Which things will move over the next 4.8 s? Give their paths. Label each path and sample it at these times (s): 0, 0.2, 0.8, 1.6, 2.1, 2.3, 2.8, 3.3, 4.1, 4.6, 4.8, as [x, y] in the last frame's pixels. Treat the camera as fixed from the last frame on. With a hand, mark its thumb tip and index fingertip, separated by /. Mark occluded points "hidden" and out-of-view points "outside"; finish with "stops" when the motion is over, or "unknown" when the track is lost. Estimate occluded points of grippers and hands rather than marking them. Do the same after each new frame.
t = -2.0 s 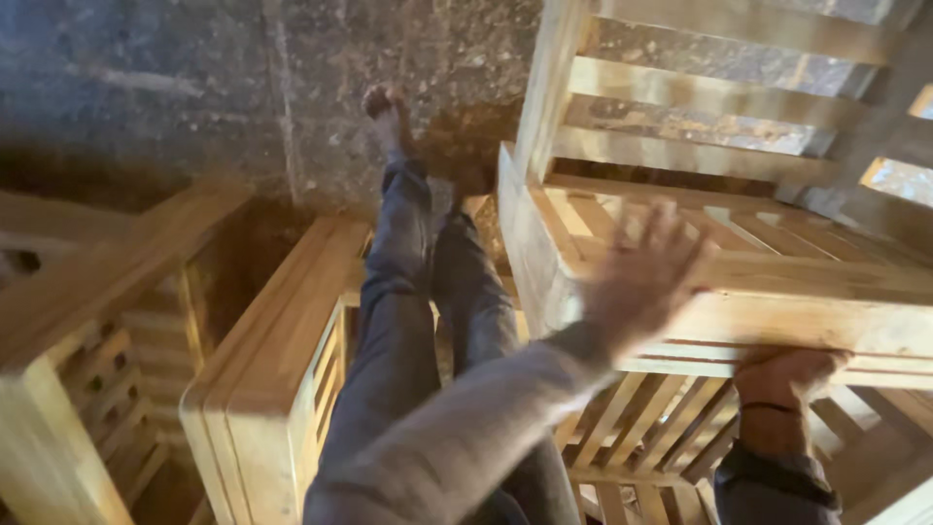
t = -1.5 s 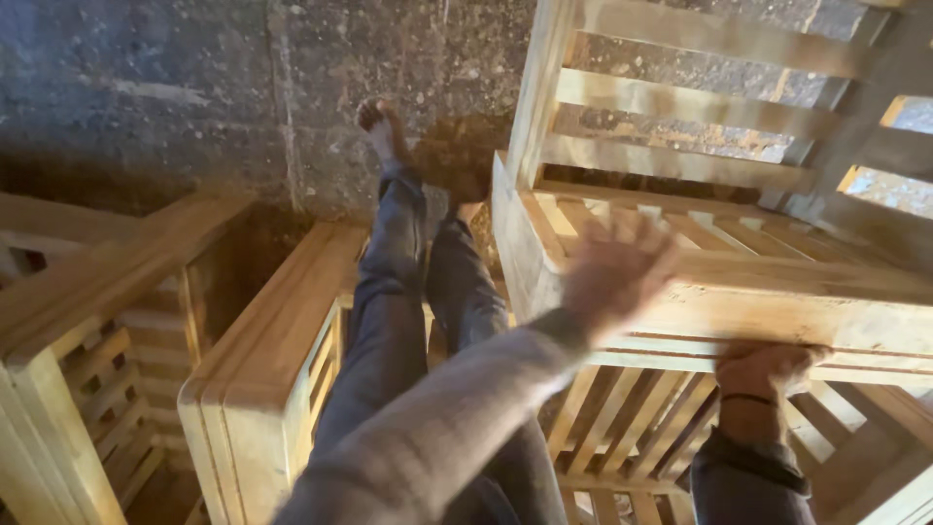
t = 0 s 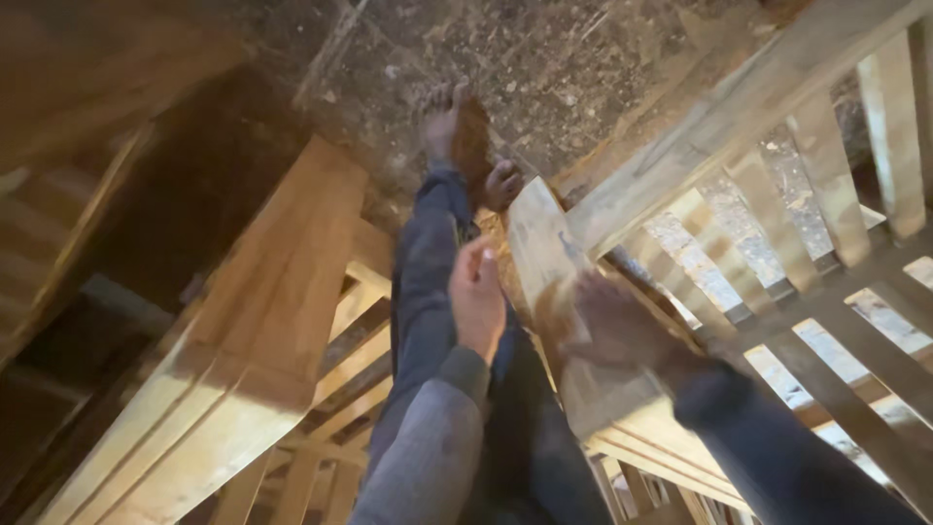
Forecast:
left hand: [488, 250]/[491, 237] [475, 245]/[479, 230] [490, 261]/[494, 253] [486, 261]/[492, 257] [487, 258]/[494, 258] [472, 266]/[479, 262] [485, 265]/[490, 262] [485, 262]/[491, 259] [487, 260]/[492, 258] [497, 254]/[505, 255] [500, 247]/[509, 251]
right hand: [569, 351]/[575, 295] [581, 373]/[581, 314] [576, 302]/[555, 282] [596, 353]/[574, 339] [619, 365]/[590, 350] [579, 290]/[556, 275] [589, 287]/[573, 278] [592, 294]/[573, 293] [604, 345]/[573, 313] [595, 360]/[591, 292] [602, 362]/[601, 304]

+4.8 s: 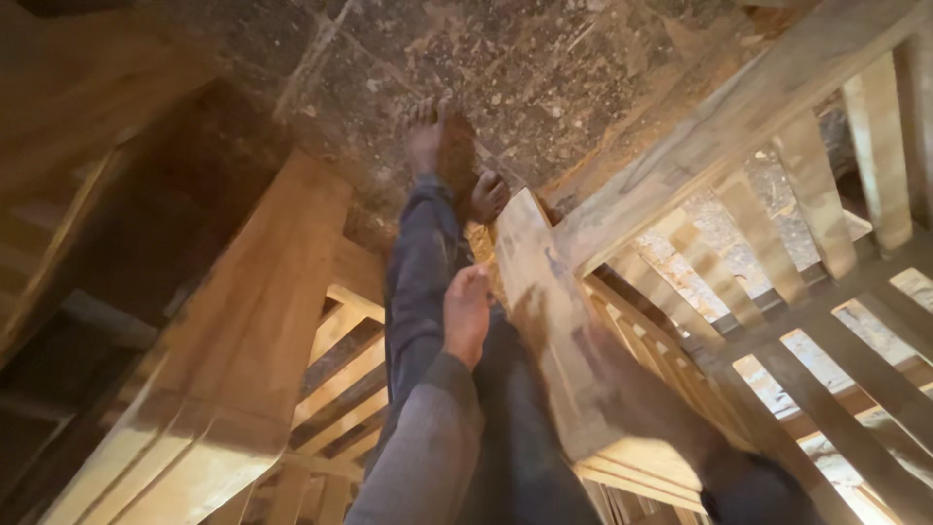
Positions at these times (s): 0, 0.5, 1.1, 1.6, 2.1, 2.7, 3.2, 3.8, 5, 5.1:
folded brown sandpaper: hidden [638, 350] [625, 359] [603, 320] [584, 286] hidden hidden hidden hidden hidden
left hand: [485, 264]/[494, 266] [596, 354]/[604, 301] [562, 308]/[549, 287] [532, 287]/[518, 273] [526, 279]/[513, 266] [519, 280]/[509, 275] [513, 281]/[506, 274] [519, 274]/[515, 269] [507, 277]/[508, 278] [505, 280]/[502, 281]
right hand: [588, 379]/[587, 319] [656, 377]/[633, 342] [617, 354]/[608, 336] [593, 300]/[579, 286] [587, 298]/[577, 285] [625, 381]/[611, 356] [642, 405]/[623, 372] [620, 392]/[602, 366] [616, 451]/[597, 444] [600, 396]/[576, 390]

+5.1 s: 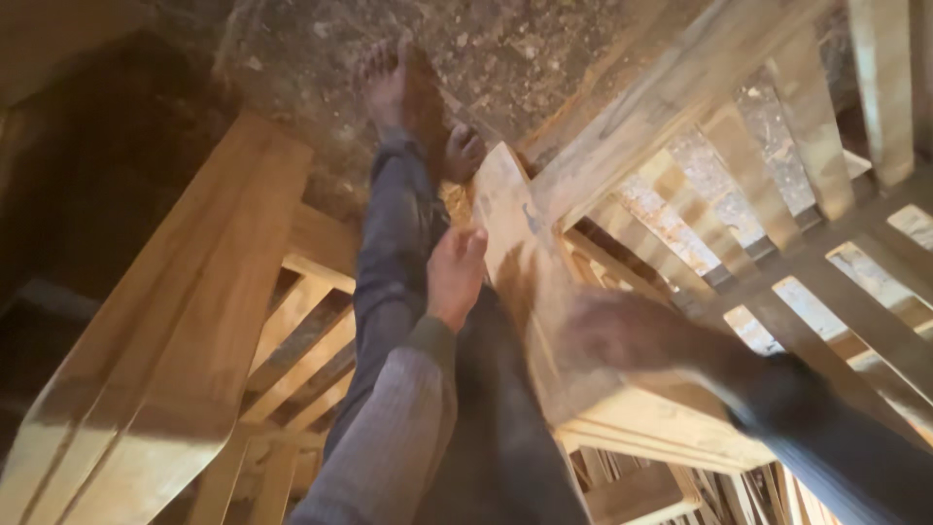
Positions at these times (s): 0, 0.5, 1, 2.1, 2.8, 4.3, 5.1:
folded brown sandpaper: hidden hidden [680, 354] [691, 358] [662, 338] [576, 270] [585, 274]
left hand: [480, 239]/[478, 240] [553, 296]/[552, 267] [567, 280]/[569, 249] [547, 238]/[540, 255] [590, 349]/[578, 347] outside outside
right hand: [583, 354]/[559, 350] [724, 461]/[710, 448] [691, 360]/[674, 366] [694, 352]/[695, 345] [662, 340]/[662, 334] [573, 280]/[572, 270] [571, 290]/[577, 284]

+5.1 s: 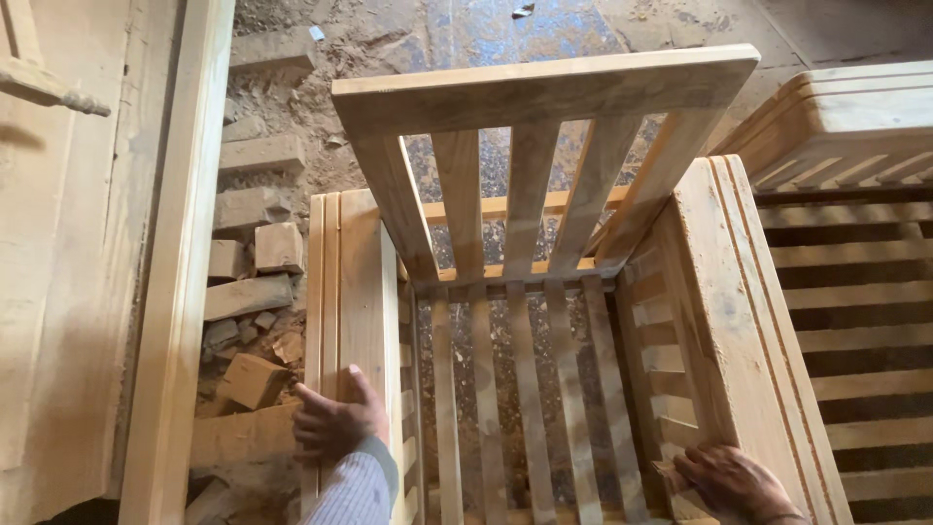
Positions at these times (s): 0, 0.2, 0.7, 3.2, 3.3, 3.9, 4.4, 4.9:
folded brown sandpaper: [674, 472] [671, 471] [665, 474] hidden hidden [773, 371] [712, 195] [688, 153]
right hand: [697, 486]/[684, 467] [688, 487]/[677, 466] [685, 483]/[683, 474] [304, 347]/[300, 335] [326, 350]/[321, 338] [775, 348]/[766, 341] [709, 197]/[715, 183] [680, 148]/[718, 130]

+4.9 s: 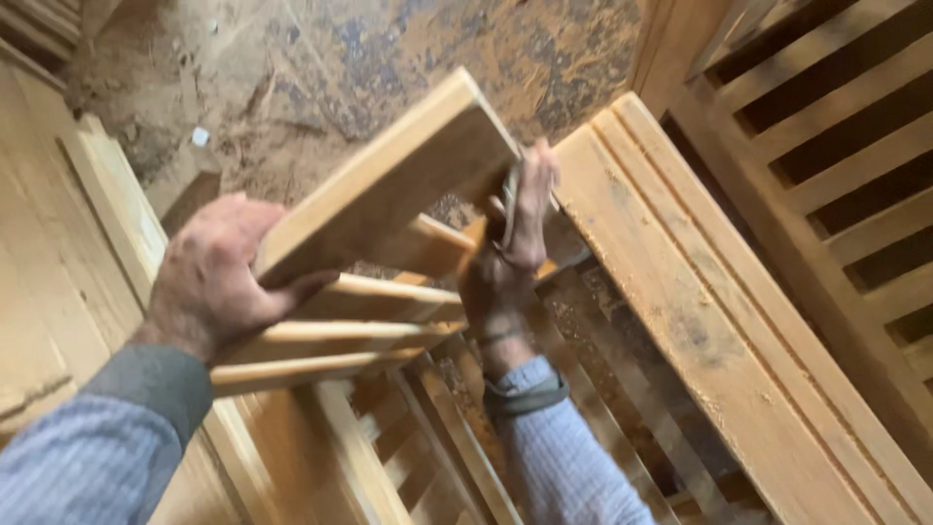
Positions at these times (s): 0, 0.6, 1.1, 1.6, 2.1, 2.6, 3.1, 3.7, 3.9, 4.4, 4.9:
folded brown sandpaper: [504, 197] [457, 173] [513, 201] [530, 189] [504, 211] [531, 198] [523, 133] [533, 157] [537, 182] [482, 107] [444, 119]
left hand: [331, 273]/[297, 230] [324, 282]/[290, 240] [330, 287]/[294, 244] [332, 287]/[285, 244] [335, 284]/[279, 241] [343, 281]/[285, 244] [342, 282]/[282, 248] [335, 290]/[281, 245] [330, 291]/[281, 250] [333, 290]/[288, 242] [342, 283]/[299, 251]
right hand: [493, 191]/[525, 143] [479, 207]/[513, 160] [504, 197]/[523, 145] [530, 194]/[522, 158] [495, 223]/[504, 166] [526, 184]/[543, 137] [532, 145]/[504, 125] [557, 139]/[509, 166] [544, 153]/[529, 181] [521, 125]/[471, 109] [413, 75]/[398, 38]

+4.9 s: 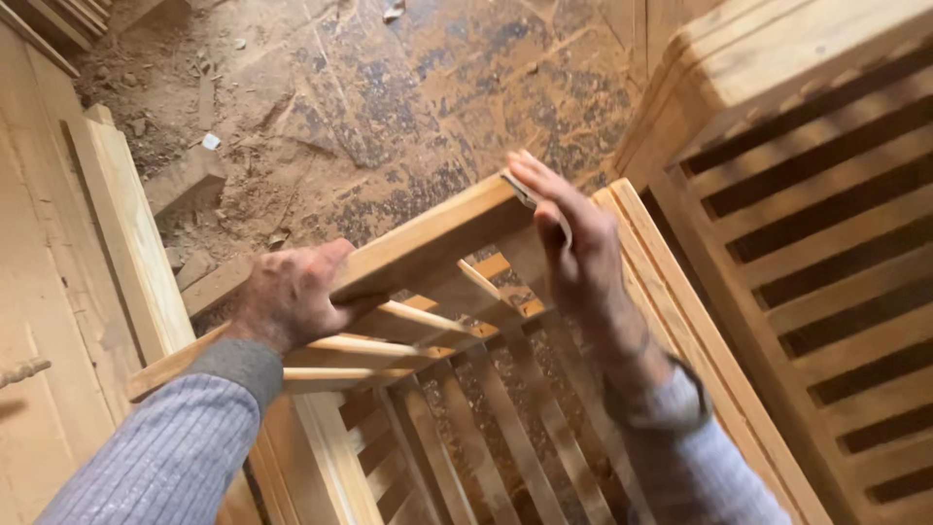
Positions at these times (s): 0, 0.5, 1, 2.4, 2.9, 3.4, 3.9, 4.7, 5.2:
folded brown sandpaper: [525, 194] [494, 182] hidden [480, 170] [484, 175] [487, 180] [490, 185] [518, 160] [534, 145]
left hand: [387, 298]/[350, 266] [388, 288]/[347, 265] [390, 285]/[348, 259] [391, 282]/[354, 252] [394, 287]/[349, 263] [396, 283]/[347, 261] [389, 284]/[351, 259] [400, 267]/[350, 271] [382, 252]/[354, 242]
right hand: [518, 168]/[495, 132] [473, 183]/[479, 184] [462, 176]/[476, 192] [459, 216]/[460, 173] [437, 203]/[424, 172] [407, 254]/[452, 187] [420, 229]/[472, 168] [363, 246]/[417, 230] [511, 188]/[522, 150]

